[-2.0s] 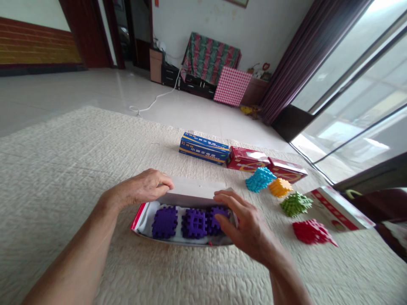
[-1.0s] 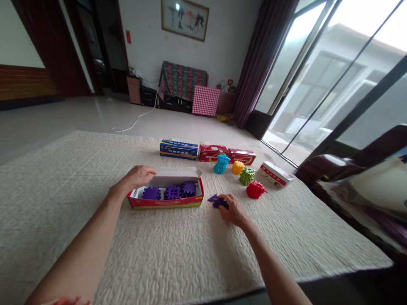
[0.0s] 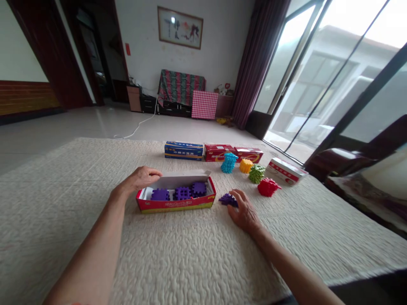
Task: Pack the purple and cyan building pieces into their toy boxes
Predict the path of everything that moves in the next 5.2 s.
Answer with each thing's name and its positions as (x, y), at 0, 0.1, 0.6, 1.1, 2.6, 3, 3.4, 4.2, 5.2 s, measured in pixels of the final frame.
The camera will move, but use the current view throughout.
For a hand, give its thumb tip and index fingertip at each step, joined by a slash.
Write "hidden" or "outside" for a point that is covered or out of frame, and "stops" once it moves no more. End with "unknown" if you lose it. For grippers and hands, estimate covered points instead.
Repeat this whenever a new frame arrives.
purple building piece: (230, 200) (229, 200) (232, 199) (192, 188) (183, 193) stops
purple building piece: hidden hidden hidden hidden (235, 187) (189, 186) (173, 192) (162, 195) (162, 195)
purple building piece: hidden hidden hidden (224, 197) (224, 197) (224, 197) (224, 197) (227, 198) (200, 188)
right hand: (231, 205)/(229, 193) (231, 205)/(228, 196) (235, 203)/(232, 195) (190, 191)/(183, 181) (231, 189)/(230, 184) (180, 190)/(176, 181) (164, 190)/(158, 181) (229, 201)/(224, 192) (202, 183)/(199, 175)

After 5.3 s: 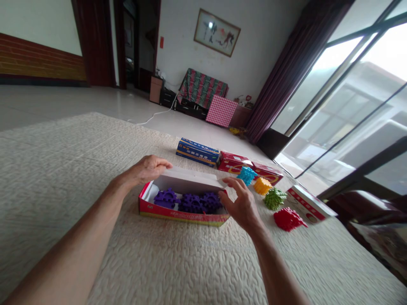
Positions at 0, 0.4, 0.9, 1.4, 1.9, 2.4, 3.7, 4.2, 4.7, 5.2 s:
red and green toy box: (184, 202) (186, 201) (188, 197) (190, 202) (190, 205) (192, 205) (189, 205) (188, 203) (172, 190) (169, 186)
left hand: (164, 168)/(171, 168) (156, 163)/(154, 158) (160, 156)/(160, 151) (156, 169)/(156, 160) (152, 179)/(152, 173) (150, 181)/(151, 178) (151, 188)/(152, 186) (151, 187)/(159, 172) (138, 172)/(138, 160) (137, 175)/(135, 159)
right hand: (223, 192)/(223, 181) (236, 191)/(228, 185) (237, 191)/(228, 186) (233, 194)/(227, 187) (232, 197)/(226, 190) (245, 208)/(237, 200) (228, 209)/(225, 209) (227, 205)/(228, 197) (211, 211)/(210, 198) (200, 218)/(203, 198)

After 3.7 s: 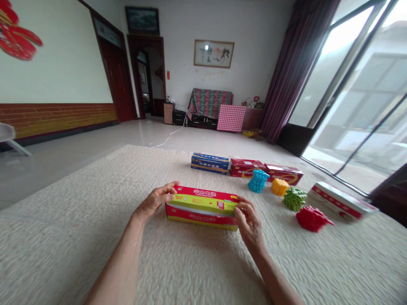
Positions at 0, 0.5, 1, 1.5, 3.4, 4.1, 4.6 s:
red and green toy box: (203, 208) (202, 207) (189, 198) (187, 195) (167, 158) stops
left hand: (172, 197)/(174, 196) (173, 197)/(178, 185) (163, 186)/(161, 177) (162, 188)/(159, 177) unknown
right hand: (237, 209)/(235, 210) (237, 206)/(239, 200) (223, 212)/(222, 202) (215, 220)/(217, 202) (189, 174)/(185, 171) (220, 176)/(223, 167) (220, 175)/(221, 169)

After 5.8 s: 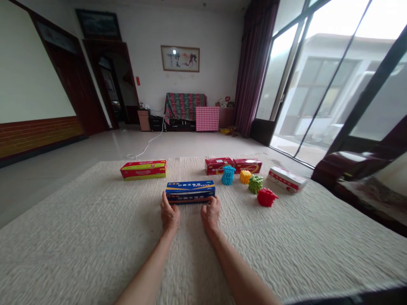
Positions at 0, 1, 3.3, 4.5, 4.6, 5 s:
left hand: (173, 205)/(164, 193) (171, 193)/(166, 187) (171, 194)/(169, 183) (171, 196)/(170, 183) (171, 195)/(169, 181) (169, 191)/(169, 183)
right hand: (206, 207)/(207, 199) (212, 190)/(214, 186) (210, 192)/(210, 182) (211, 177)/(212, 189) stops

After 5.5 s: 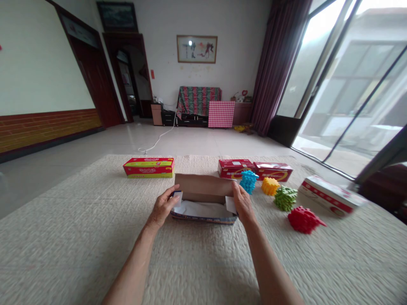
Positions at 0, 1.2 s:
right hand: (234, 183)/(228, 189) (228, 198)/(229, 190)

